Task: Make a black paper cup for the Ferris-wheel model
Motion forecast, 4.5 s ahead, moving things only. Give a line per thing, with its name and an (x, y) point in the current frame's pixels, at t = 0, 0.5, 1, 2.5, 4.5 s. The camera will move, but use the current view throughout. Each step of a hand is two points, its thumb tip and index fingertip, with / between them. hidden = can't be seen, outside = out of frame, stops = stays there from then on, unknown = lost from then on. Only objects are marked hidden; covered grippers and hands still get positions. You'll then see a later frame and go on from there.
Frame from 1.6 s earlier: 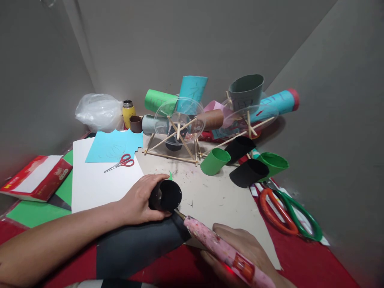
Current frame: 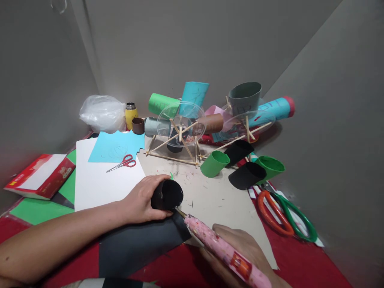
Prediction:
pink hot glue gun: (223, 250) (218, 254) (221, 222) (219, 222) (226, 239)
left hand: (169, 215)/(171, 179) (169, 216)/(172, 180) (170, 220)/(172, 181) (170, 223)/(175, 186) (171, 219)/(172, 181)
right hand: (195, 244)/(187, 230) (194, 249)/(187, 242) (199, 220)/(190, 216) (196, 218)/(196, 228) (191, 243)/(202, 252)

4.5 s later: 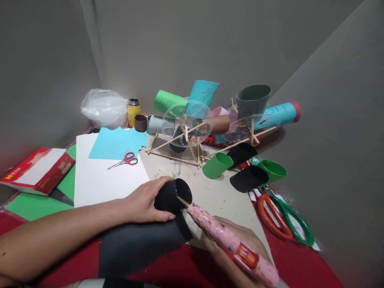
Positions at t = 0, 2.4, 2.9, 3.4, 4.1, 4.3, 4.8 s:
pink hot glue gun: (230, 242) hidden (253, 224) (280, 219) (347, 275) (347, 275) hidden
black paper tube: (173, 197) (167, 178) (164, 174) (164, 177) (182, 195) (190, 191) (217, 214)
left hand: (174, 219)/(175, 181) (173, 198)/(170, 172) (171, 181)/(169, 167) (172, 182)/(173, 170) (197, 197)/(190, 199) (209, 203)/(204, 201) (149, 204)/(148, 202)

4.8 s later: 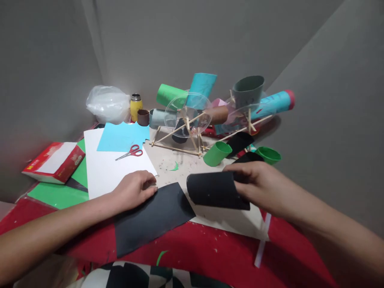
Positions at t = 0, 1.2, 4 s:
black paper tube: (217, 190) (188, 199) (193, 188)
left hand: (156, 188)/(155, 187) (160, 194)/(158, 194) (196, 210)/(197, 200)
right hand: (223, 179)/(228, 191) (195, 186)/(201, 194) unknown

